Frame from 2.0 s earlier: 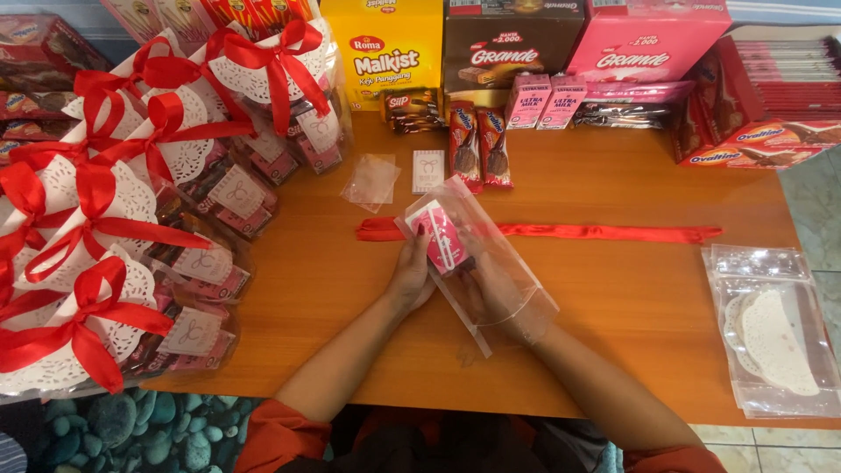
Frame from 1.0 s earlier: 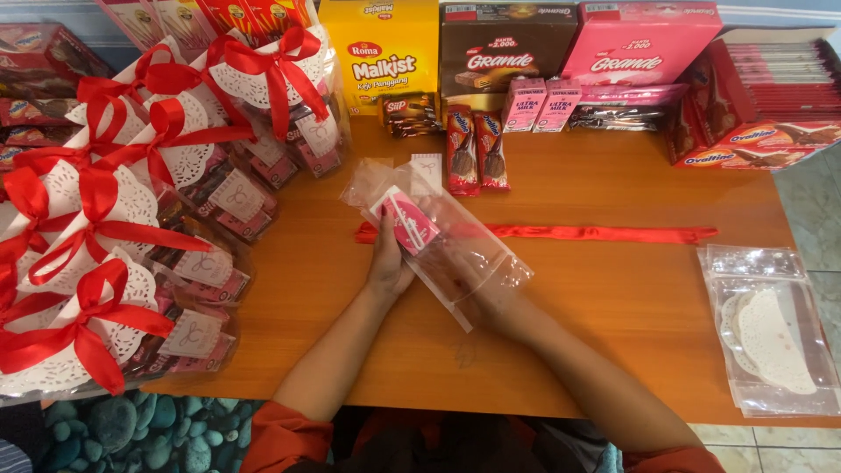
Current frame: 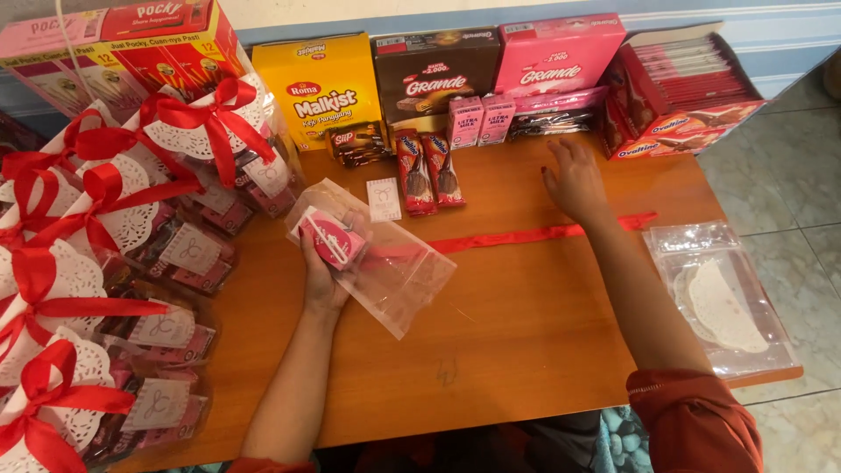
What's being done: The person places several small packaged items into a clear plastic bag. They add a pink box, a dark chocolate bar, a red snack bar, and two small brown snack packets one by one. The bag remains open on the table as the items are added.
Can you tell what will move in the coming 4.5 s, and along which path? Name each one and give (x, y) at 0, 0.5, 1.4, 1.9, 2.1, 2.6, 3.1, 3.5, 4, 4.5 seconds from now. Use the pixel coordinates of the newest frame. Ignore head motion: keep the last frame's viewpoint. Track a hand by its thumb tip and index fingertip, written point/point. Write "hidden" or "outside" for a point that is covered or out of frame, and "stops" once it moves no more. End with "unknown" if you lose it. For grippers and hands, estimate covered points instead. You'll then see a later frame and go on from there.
clear plastic zip bag: (372, 258) (383, 259) (378, 251) (378, 256) (371, 255) (354, 251) (352, 251) (359, 253) (368, 253) (381, 253)
small pink milk box: (332, 239) (346, 236) (343, 230) (341, 236) (330, 237) (308, 238) (309, 238) (317, 240) (322, 240) (338, 241)
dark chocolate bar: (553, 122) (553, 122) (546, 121) (525, 154) (493, 200) (490, 273) (462, 294) (462, 293) (426, 278) (418, 266)
left hand: (299, 222)/(333, 214) (314, 213)/(351, 211) (311, 203)/(348, 208) (309, 218)/(346, 213) (300, 219)/(334, 211) (275, 230)/(311, 218) (273, 231)/(309, 220) (285, 230)/(319, 219) (289, 229)/(325, 217) (305, 232)/(338, 220)
right hand: (546, 169)/(550, 146) (559, 131)/(559, 113) (570, 127)/(571, 124) (535, 165)/(537, 152) (502, 203)/(496, 191) (506, 279)/(493, 254) (478, 303)/(463, 281) (476, 301)/(462, 279) (463, 305)/(449, 270) (449, 293)/(446, 266)

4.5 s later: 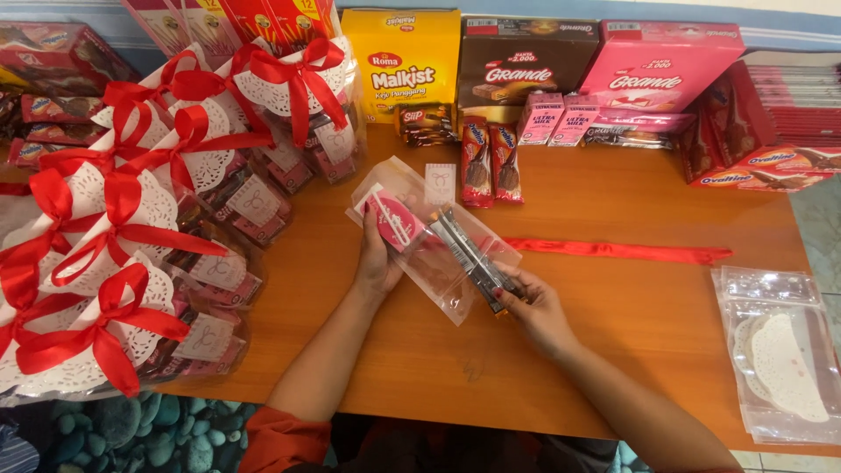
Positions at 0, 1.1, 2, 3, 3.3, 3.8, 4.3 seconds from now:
clear plastic zip bag: (432, 238) (449, 245) (465, 260) (473, 264) stops
small pink milk box: (393, 218) (410, 224) (430, 233) (438, 236) stops
dark chocolate bar: (470, 259) (465, 244) (469, 239) stops
left hand: (364, 203)/(395, 197) (382, 211)/(412, 208) (410, 213)/(439, 217) (416, 218)/(446, 221) (421, 220)/(452, 221) (421, 219)/(448, 220) (415, 215)/(443, 214)
right hand: (494, 292)/(496, 264) (486, 287)/(473, 266) (461, 293)/(473, 249) (463, 303)/(470, 248) (460, 299)/(474, 241) (475, 276)/(472, 247) (479, 298)/(473, 264)

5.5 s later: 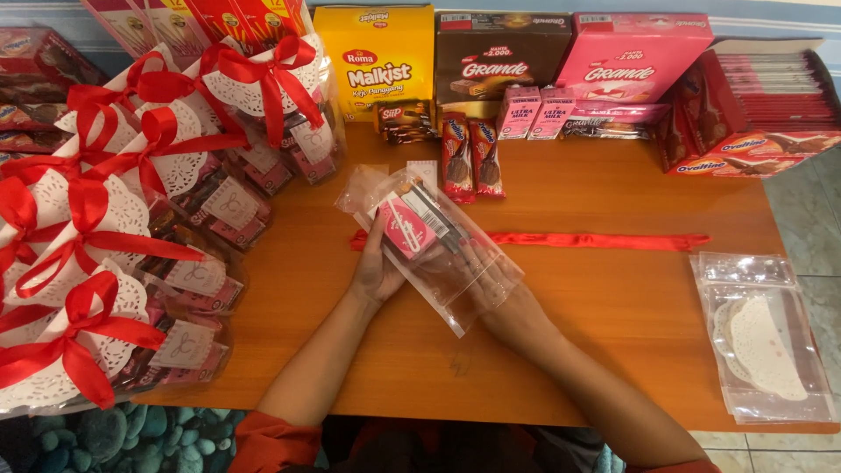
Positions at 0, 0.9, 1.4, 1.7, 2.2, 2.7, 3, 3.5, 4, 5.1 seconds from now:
clear plastic zip bag: (439, 250) (432, 248) (435, 249) (438, 252) (428, 253) (424, 256) (403, 244) (380, 234) (383, 233) (375, 231)
small pink milk box: (406, 226) (399, 224) (402, 224) (405, 225) (394, 228) (391, 229) (364, 221) (346, 213) (352, 209) (336, 213)
dark chocolate bar: (436, 223) (432, 222) (434, 219) (435, 220) (424, 222) (421, 223) (408, 217) (387, 211) (392, 211) (377, 208)
red Ovaltine snack bar: (456, 156) (456, 156) (456, 156) (456, 156) (456, 156) (456, 156) (456, 156) (456, 156) (450, 154) (521, 232)
left hand: (377, 208)/(413, 205) (368, 204)/(405, 203) (370, 206)/(407, 205) (373, 206)/(409, 203) (362, 216)/(404, 206) (359, 214)/(399, 203) (333, 206)/(370, 193) (307, 204)/(339, 186) (314, 199)/(349, 182) (301, 201)/(333, 187)
right hand: (480, 289)/(457, 260) (470, 281)/(460, 260) (472, 283)/(461, 260) (471, 288)/(458, 259) (458, 299)/(449, 269) (459, 300)/(445, 271) (448, 300)/(440, 280) (491, 248)/(486, 236) (455, 202)/(437, 179) (556, 234)/(568, 219)

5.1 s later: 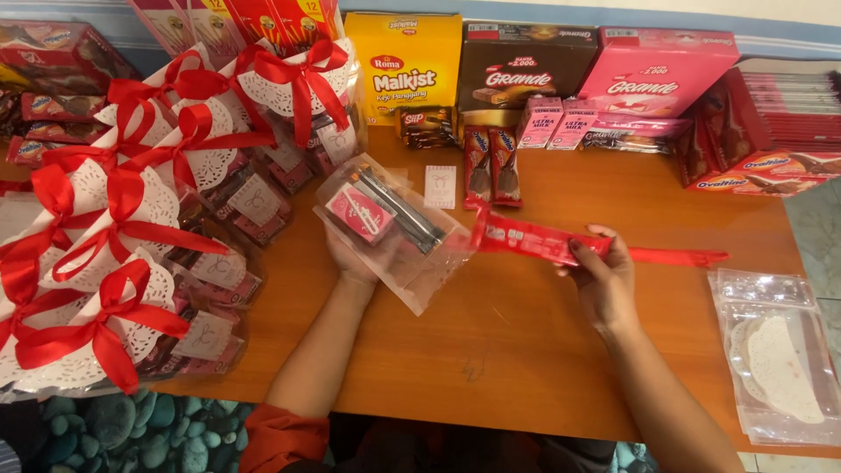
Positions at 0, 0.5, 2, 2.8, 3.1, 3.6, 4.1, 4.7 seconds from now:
clear plastic zip bag: (397, 233) (395, 231) (444, 260) (470, 262) (474, 266) (467, 263) (475, 266) (466, 261)
small pink milk box: (360, 213) (355, 216) (405, 230) hidden hidden hidden hidden hidden
dark chocolate bar: (399, 210) (393, 207) (455, 238) (475, 240) (478, 246) (469, 240) (481, 247) (471, 240)
red Ovaltine snack bar: (539, 240) (517, 273) (440, 269) (453, 265) (452, 264) (441, 256) (446, 256) (438, 250)
left hand: (326, 200)/(359, 188) (319, 204)/(352, 192) (375, 223)/(416, 210) (401, 220)/(432, 211) (456, 240)/(445, 229) (443, 231)/(435, 226) (465, 243)/(449, 229) (451, 236)/(436, 228)
right hand: (575, 244)/(588, 230) (555, 264)/(553, 248) (496, 311)/(474, 278) (498, 321)/(475, 273) (502, 320)/(475, 271) (497, 333)/(477, 271) (500, 328)/(481, 270) (499, 332)/(479, 278)

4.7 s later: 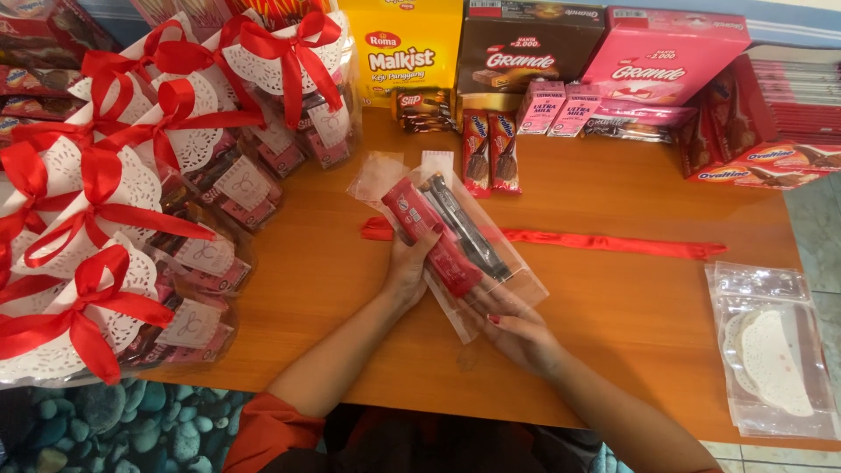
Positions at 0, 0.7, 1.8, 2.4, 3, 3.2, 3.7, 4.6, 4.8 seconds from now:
clear plastic zip bag: (461, 251) (446, 246) (526, 286) (505, 257) (494, 259) (491, 256) (489, 261) (482, 263) (481, 257)
small pink milk box: hidden hidden (522, 297) (490, 276) (484, 273) stops
dark chocolate bar: (467, 229) (456, 226) (537, 297) (524, 257) hidden hidden hidden hidden hidden
red Ovaltine snack bar: (432, 239) (419, 226) (504, 267) (486, 249) hidden hidden hidden hidden hidden
left hand: (446, 225)/(431, 215) (431, 215)/(423, 208) (449, 245)/(458, 230) (495, 306)/(491, 272) (493, 302)/(491, 284) (485, 301)/(483, 284) (488, 302)/(486, 272) (498, 298)/(491, 264) (489, 296)/(483, 267)
right hand: (493, 324)/(474, 268) (561, 327)/(505, 309) (522, 295)/(508, 267) (492, 304)/(507, 251) (537, 289)/(527, 244) (531, 279)/(538, 260) (548, 261)/(549, 274) (539, 273)/(539, 281) (528, 273)/(529, 272)

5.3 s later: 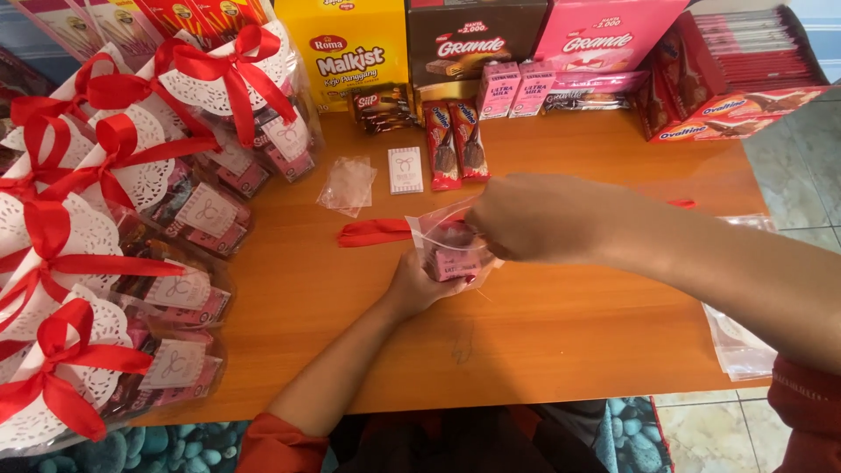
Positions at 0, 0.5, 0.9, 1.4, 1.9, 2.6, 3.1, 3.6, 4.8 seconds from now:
clear plastic zip bag: (453, 246) (458, 245) (455, 251) (457, 250) (453, 249) (452, 251) (453, 253) (455, 251) (278, 163)
small pink milk box: (456, 263) (458, 264) (456, 267) (454, 266) (454, 264) (454, 263) (450, 269) (448, 266) (310, 198)
left hand: (472, 283)/(463, 254) (465, 286)/(458, 257) (472, 289)/(461, 254) (471, 289)/(463, 257) (468, 288)/(459, 249) (470, 292)/(460, 247) (469, 291)/(459, 250) (465, 288)/(456, 252) (336, 194)/(298, 189)
right hand: (499, 245)/(496, 231) (506, 250)/(521, 247) (525, 261)/(522, 262) (518, 258)/(521, 256) (495, 258)/(499, 255) (485, 262)/(503, 256) (501, 259)/(509, 259) (488, 256)/(486, 244) (432, 149)/(424, 123)

